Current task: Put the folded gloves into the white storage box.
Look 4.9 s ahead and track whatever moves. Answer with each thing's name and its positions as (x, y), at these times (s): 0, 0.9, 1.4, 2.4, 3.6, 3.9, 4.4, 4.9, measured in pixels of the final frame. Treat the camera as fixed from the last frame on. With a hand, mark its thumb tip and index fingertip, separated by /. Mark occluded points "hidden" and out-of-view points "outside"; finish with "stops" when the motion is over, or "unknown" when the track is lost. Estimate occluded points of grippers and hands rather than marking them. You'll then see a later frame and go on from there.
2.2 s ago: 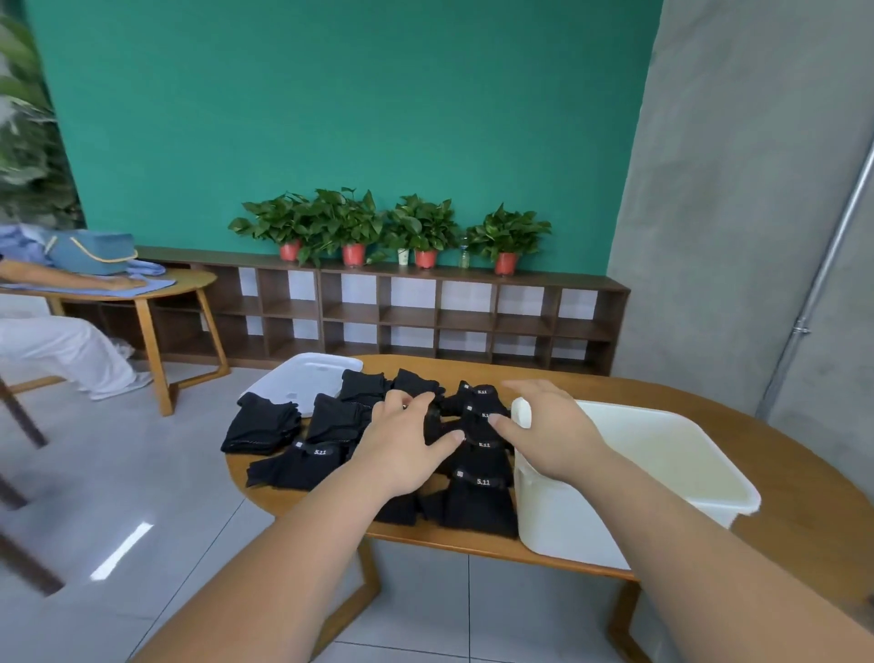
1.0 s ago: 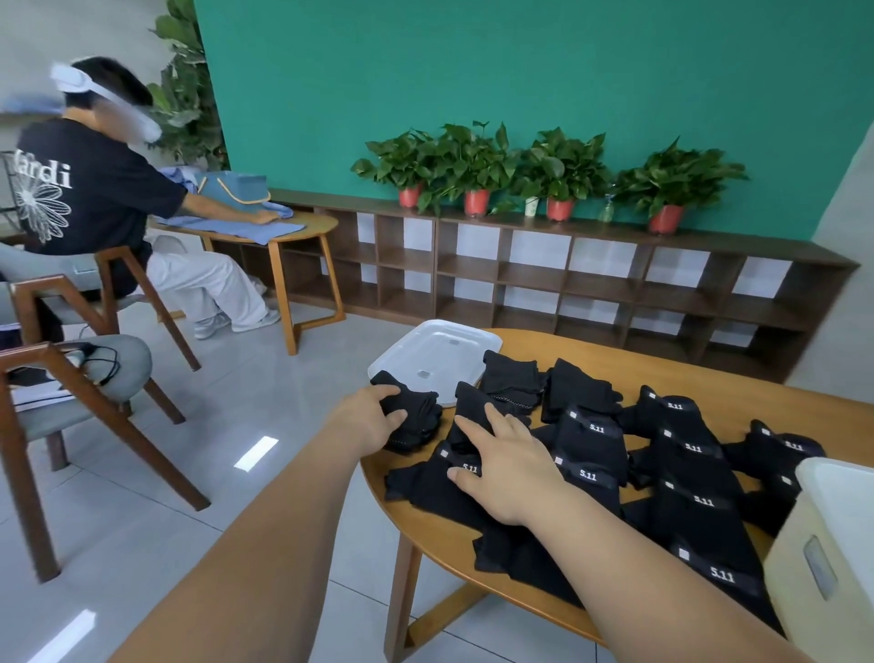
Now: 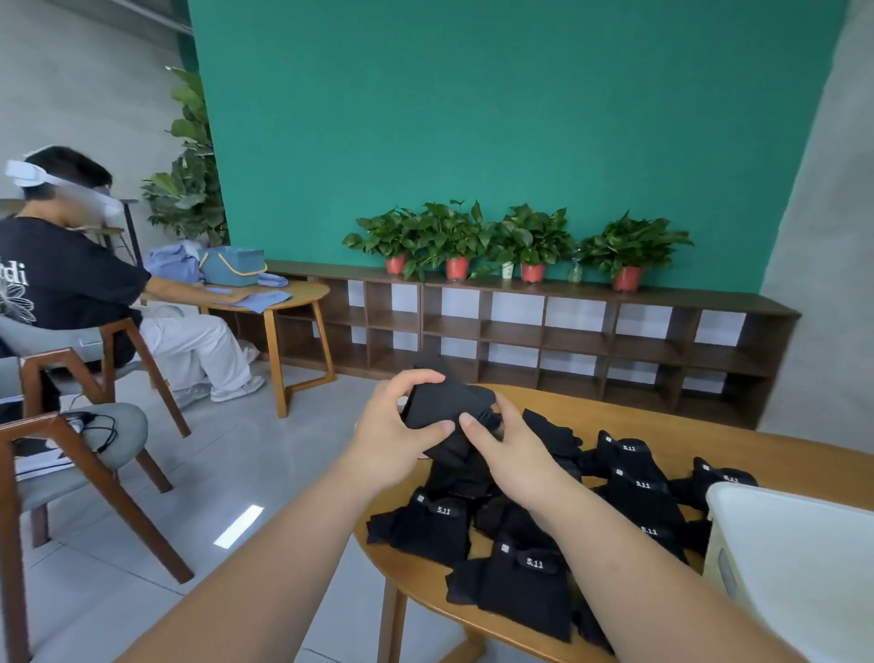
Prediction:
folded black glove bundle: (448, 410) (865, 442) outside (802, 617) (809, 620) stops
folded black glove bundle: (457, 478) (457, 478) (457, 478) (457, 478) (471, 471) (467, 471) (481, 421) (617, 403)
left hand: (449, 424)/(445, 380) (778, 417)/(763, 364) (763, 527)/(762, 468) (760, 582)/(740, 522) (464, 471)/(451, 439) (463, 478)/(461, 444) (478, 424)/(476, 383) (599, 411)/(592, 350)
right hand: (462, 409)/(484, 387) (824, 428)/(769, 406) outside (816, 613)/(817, 590) (660, 490)/(661, 486) (660, 491)/(657, 494) (658, 492)/(658, 496) (682, 451)/(670, 449)

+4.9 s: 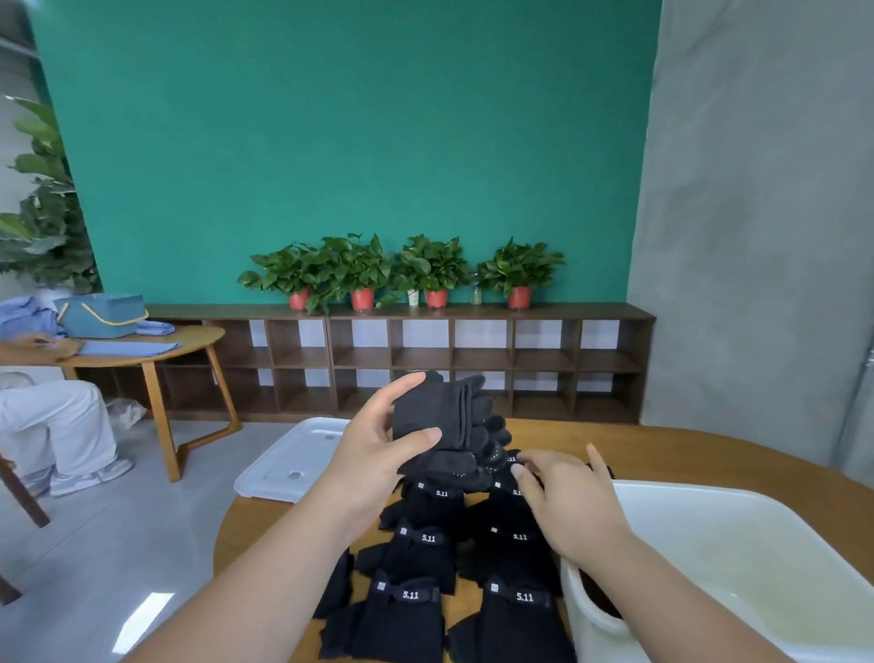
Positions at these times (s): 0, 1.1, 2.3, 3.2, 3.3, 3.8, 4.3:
folded black glove bundle: (448, 427) (673, 497) (695, 598) (711, 590) (713, 589) (723, 584) (723, 584)
left hand: (437, 435)/(427, 378) (542, 539)/(530, 475) (526, 609)/(513, 553) (514, 563)/(503, 520) (483, 519)/(471, 486) (386, 468)/(365, 445) (383, 466)/(372, 459)
right hand: (521, 459)/(518, 459) (681, 472)/(661, 459) (745, 640)/(707, 606) (542, 493)/(549, 469) (543, 493)/(550, 473) stops

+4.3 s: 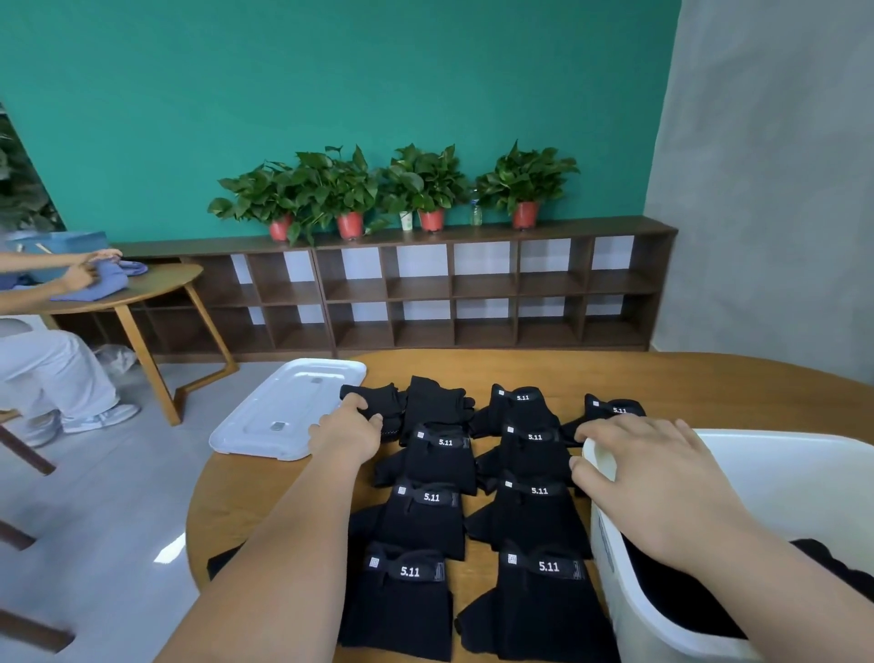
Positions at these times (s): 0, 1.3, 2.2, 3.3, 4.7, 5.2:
folded black glove bundle: (376, 406) (479, 350) (644, 432) (679, 553) (664, 548) (664, 548)
left hand: (374, 414)/(362, 406) (438, 375)/(447, 304) (619, 436)/(553, 309) (521, 562)/(509, 502) (443, 412)/(431, 390) (434, 410)/(428, 376)
right hand: (577, 452)/(575, 429) (568, 443)/(569, 420) (655, 424)/(643, 385) (676, 560)/(693, 517) (568, 442)/(572, 445) (568, 443)/(569, 444)

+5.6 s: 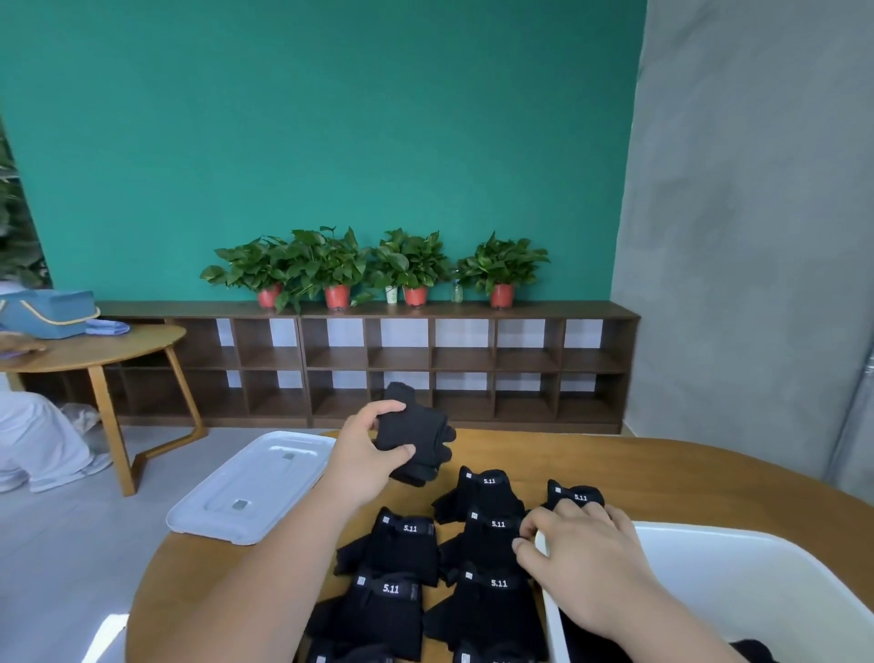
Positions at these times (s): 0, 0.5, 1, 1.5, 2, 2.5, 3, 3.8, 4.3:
folded black glove bundle: (414, 436) (528, 483) (655, 653) outside outside outside outside stops
folded black 5.11 gloves: (216, 662) (216, 662) (216, 662) (216, 662) (216, 662) (216, 662) (216, 662) (216, 662) (241, 660)
left hand: (412, 449)/(405, 408) (498, 491)/(490, 417) (589, 555)/(561, 470) (594, 631)/(567, 533) (581, 627)/(571, 561) (579, 626)/(569, 568) (581, 626)/(570, 572) (277, 628)/(288, 573) outside/(244, 617)
right hand: (516, 531)/(525, 534) (571, 476)/(539, 495) (615, 511)/(595, 486) (769, 578)/(738, 555) (746, 642)/(743, 617) outside/(715, 652) (714, 623)/(680, 583) (503, 587)/(506, 560) (501, 593)/(501, 581)

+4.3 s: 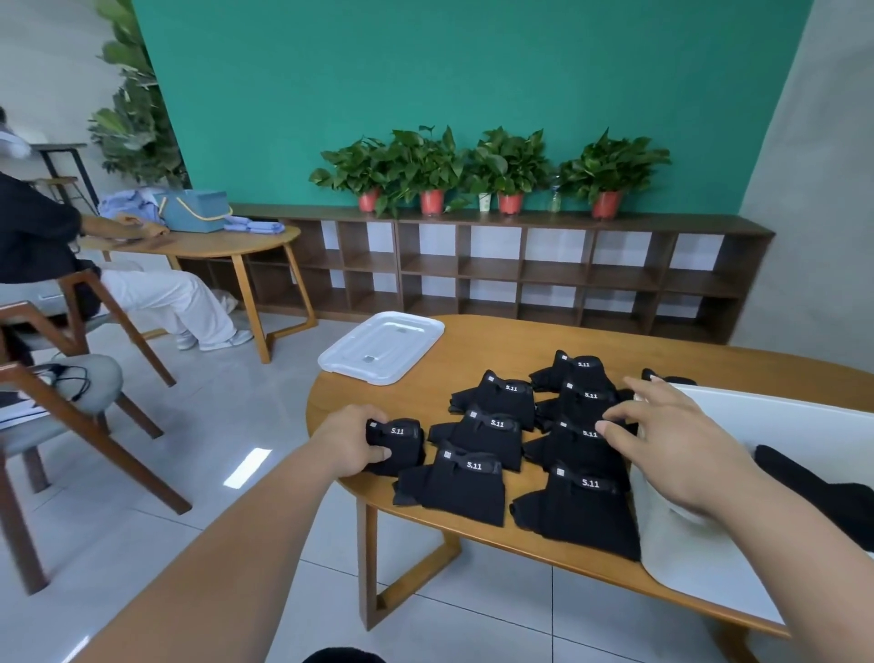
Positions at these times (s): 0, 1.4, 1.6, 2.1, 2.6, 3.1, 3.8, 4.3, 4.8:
folded black 5.11 gloves: (389, 446) (680, 361) (733, 357) (790, 397) (704, 423) (690, 434) (708, 442) stops
left hand: (388, 451)/(386, 424) (647, 400)/(634, 337) (669, 373)/(672, 321) (680, 405)/(687, 347) (661, 409)/(654, 373) (659, 412)/(653, 378) (654, 406)/(649, 383) (503, 443)/(512, 414) (469, 497)/(453, 452)
right hand: (600, 419)/(598, 417) (658, 369)/(646, 369) (708, 372)/(694, 364) (792, 419)/(800, 393) (732, 444)/(720, 422) (700, 428)/(698, 427) (674, 403)/(666, 376) (638, 436)/(627, 407) (636, 436)/(623, 410)

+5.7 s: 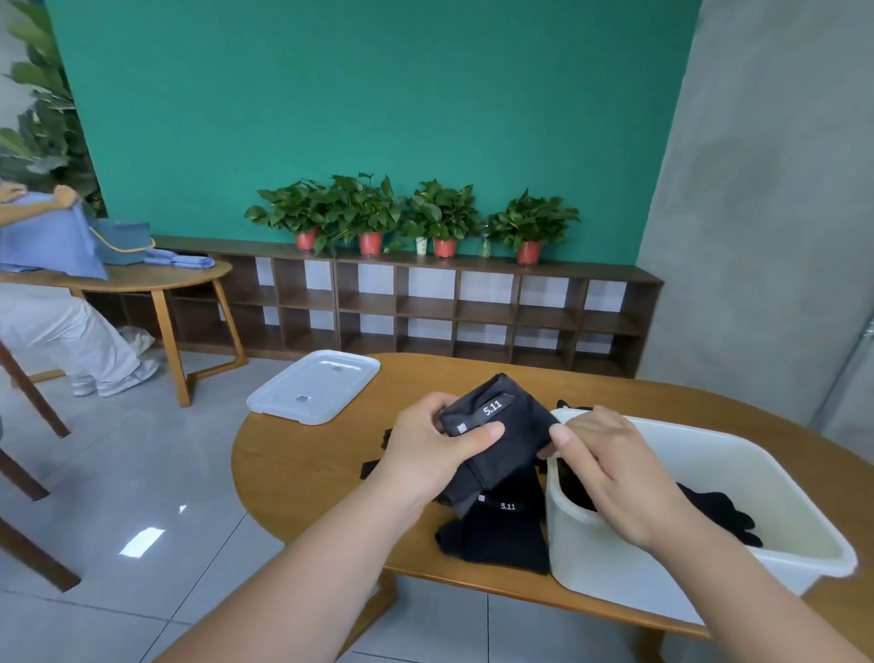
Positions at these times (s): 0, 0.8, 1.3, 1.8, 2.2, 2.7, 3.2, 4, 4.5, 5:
folded black 5.11 gloves: (494, 431) (647, 416) (724, 433) (705, 460) (699, 475) (692, 477) (706, 487) stops
folded black 5.11 gloves: (373, 469) (373, 469) (373, 469) (373, 469) (373, 469) (373, 469) (373, 469) (373, 469) (419, 485) (414, 458)
left hand: (499, 425)/(479, 415) (595, 411)/(595, 381) (589, 430)/(590, 391) (593, 447)/(588, 407) (595, 452)/(589, 410) (595, 452)/(590, 413) (579, 435)/(578, 406) (419, 471)/(421, 441) (406, 503)/(410, 464) (405, 465)/(396, 440)
right hand: (560, 424)/(556, 471) (630, 416)/(634, 387) (738, 435)/(740, 419) (730, 468)/(713, 447) (734, 473)/(708, 472) (716, 491)/(718, 482) (653, 438)/(648, 427) (534, 452)/(536, 433) stops

